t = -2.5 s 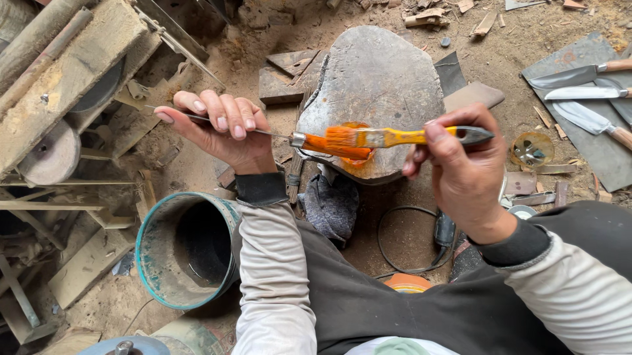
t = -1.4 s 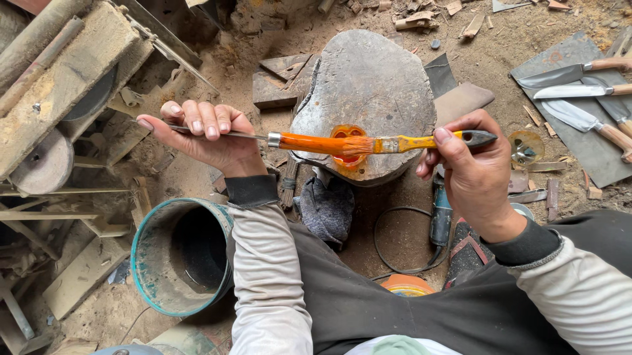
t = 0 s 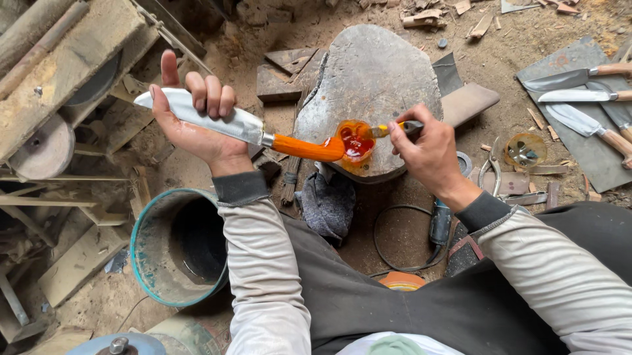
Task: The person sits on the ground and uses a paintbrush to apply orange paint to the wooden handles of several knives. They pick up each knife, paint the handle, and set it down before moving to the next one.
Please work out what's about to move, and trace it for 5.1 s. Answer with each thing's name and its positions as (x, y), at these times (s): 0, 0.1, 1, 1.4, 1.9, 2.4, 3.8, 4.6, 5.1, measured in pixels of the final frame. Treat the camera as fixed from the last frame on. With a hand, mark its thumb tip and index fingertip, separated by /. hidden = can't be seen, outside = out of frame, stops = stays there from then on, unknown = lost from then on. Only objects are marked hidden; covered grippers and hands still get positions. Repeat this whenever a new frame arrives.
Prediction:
yellow-handled paintbrush: (388, 129) (390, 130) (406, 113) (390, 122) (400, 119) (398, 120) (442, 108) (381, 147) (360, 137)
smaller knife with orange handle: (242, 128) (243, 127) (261, 123) (277, 119) (281, 119) (284, 119) (261, 122) (272, 115) (274, 118)
left hand: (148, 90)/(169, 54) (152, 88)/(176, 62) (172, 92)/(200, 86) (190, 87)/(222, 84) (197, 87)/(228, 85) (200, 87)/(231, 85) (177, 107)/(192, 107) (182, 115)/(207, 114) (184, 117)/(210, 117)
right hand: (392, 123)/(399, 125) (393, 124)/(400, 125) (438, 101)/(440, 103) (417, 112)/(419, 111) (425, 112)/(427, 112) (424, 112)/(428, 110) (469, 98)/(471, 101) (396, 159)/(404, 148) (375, 149)/(381, 137)

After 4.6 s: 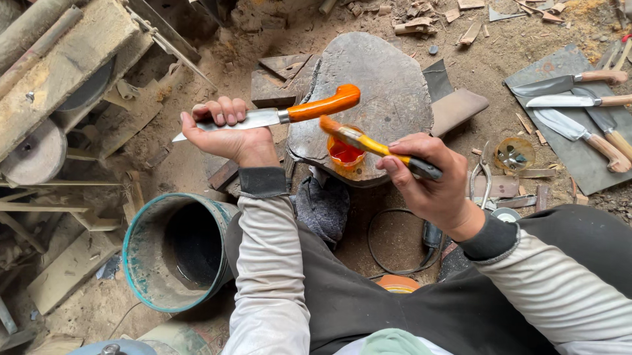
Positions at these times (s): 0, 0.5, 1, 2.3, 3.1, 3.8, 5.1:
yellow-handled paintbrush: (375, 147) (355, 137) (433, 107) (370, 141) (361, 147) (379, 149) (402, 124)
smaller knife with orange handle: (269, 117) (271, 121) (257, 123) (260, 137) (258, 142) (250, 149) (218, 151)
left hand: (180, 117)/(205, 116) (182, 119)/(208, 119) (155, 110)/(172, 89) (138, 126)/(199, 121) (136, 132)/(199, 128) (125, 147)/(186, 137) (173, 98)/(187, 113)
right hand: (390, 158)/(398, 147) (370, 149)/(375, 137) (455, 111)/(460, 112) (397, 136)/(395, 132) (385, 140)/(387, 138) (400, 141)/(400, 142) (426, 112)/(433, 121)

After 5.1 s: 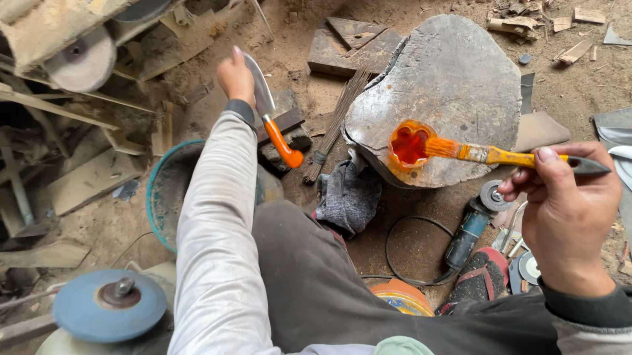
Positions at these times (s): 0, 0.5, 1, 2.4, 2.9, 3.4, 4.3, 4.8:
yellow-handled paintbrush: (509, 158) (510, 160) (508, 164) outside outside outside outside (555, 61)
smaller knife with orange handle: (267, 113) (269, 130) (265, 131) (280, 128) stops
broad knife with curved wooden handle: outside outside outside outside outside outside outside (391, 101)
left hand: (237, 43)/(245, 64) (255, 79)/(249, 92) (251, 86)/(243, 93) (515, 2)/outside (627, 225)/outside (485, 222)/(496, 210) (548, 77)/(563, 62) (340, 50)/(369, 35)
right hand: (548, 155)/(551, 167) (553, 162)/(544, 171) (554, 167)/(541, 176) outside outside outside outside (493, 135)/(510, 100)

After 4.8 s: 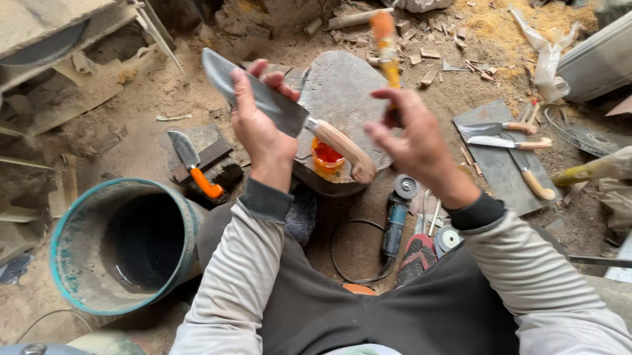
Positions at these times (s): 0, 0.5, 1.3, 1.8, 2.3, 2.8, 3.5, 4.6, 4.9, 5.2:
yellow-handled paintbrush: (390, 69) (371, 129) (366, 134) (399, 124) (398, 112) (410, 110) (395, 114) (371, 142) (395, 127) (410, 120)
broad knife with curved wooden handle: (291, 116) (233, 105) (244, 103) (265, 108) (295, 109) (294, 108) (294, 110) (250, 116) (264, 114) (284, 117)
left hand: (235, 73)/(259, 62) (161, 71)/(178, 55) (180, 66)/(200, 52) (208, 71)/(228, 58) (245, 71)/(268, 61) (241, 72)/(264, 60) (241, 72)/(264, 61) (180, 71)/(217, 90) (197, 69)/(234, 87) (236, 69)/(261, 97)
right hand: (368, 128)/(372, 101) (374, 128)/(371, 126) (369, 130)/(371, 130) (418, 113)/(418, 117) (423, 104)/(419, 106) (434, 105)/(432, 104) (417, 107)/(415, 108) (374, 137)/(376, 138) (414, 118)/(412, 121) (437, 109)/(432, 110)

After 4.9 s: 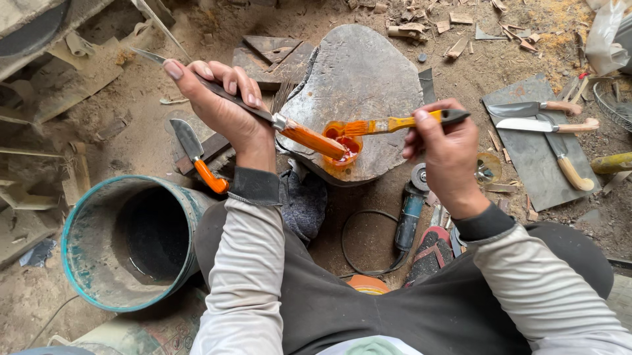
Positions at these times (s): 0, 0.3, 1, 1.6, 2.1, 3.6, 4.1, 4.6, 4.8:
yellow-handled paintbrush: (400, 123) (417, 118) (398, 125) (401, 131) (391, 128) (399, 117) (404, 125) (412, 116) (419, 117)
broad knife with curved wooden handle: (255, 110) (279, 112) (288, 112) (261, 113) (221, 104) (281, 106) (261, 106) (248, 107) (236, 107)
left hand: (168, 70)/(215, 85) (214, 67)/(248, 94) (217, 77)/(253, 97) (178, 85)/(220, 94) (150, 81)/(179, 79) (212, 75)/(240, 42) (185, 78)/(210, 45) (164, 80)/(190, 49) (145, 83)/(169, 51)
right hand: (422, 113)/(420, 116) (449, 107)/(443, 107) (426, 117)/(420, 117) (425, 125)/(420, 124) (405, 119)/(403, 119) (427, 110)/(420, 111) (422, 117)/(420, 118) (433, 105)/(431, 108) (443, 105)/(437, 107)

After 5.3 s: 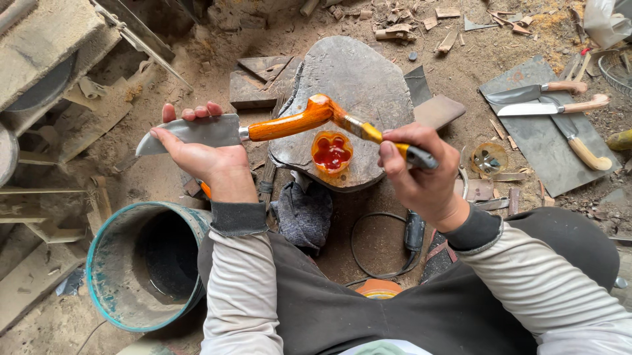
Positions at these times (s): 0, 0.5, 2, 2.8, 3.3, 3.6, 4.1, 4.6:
yellow-handled paintbrush: (373, 134) (364, 137) (388, 118) (373, 130) (379, 124) (373, 128) (370, 131) (370, 135)
broad knife with curved wooden handle: (229, 131) (237, 130) (246, 132) (274, 131) (275, 132) (276, 134) (273, 130) (271, 129)
left hand: (150, 133)/(165, 108) (168, 137)/(189, 120) (173, 106)/(205, 115) (199, 107)/(230, 115) (200, 108)/(232, 116) (202, 108)/(232, 116) (200, 106)/(233, 116) (199, 103)/(231, 116)
right hand: (386, 144)/(389, 137) (366, 160)/(371, 148) (399, 111)/(398, 113) (396, 120)/(392, 119) (402, 117)/(397, 117) (395, 117)/(391, 118) (391, 125)/(388, 124) (392, 133)/(388, 129)

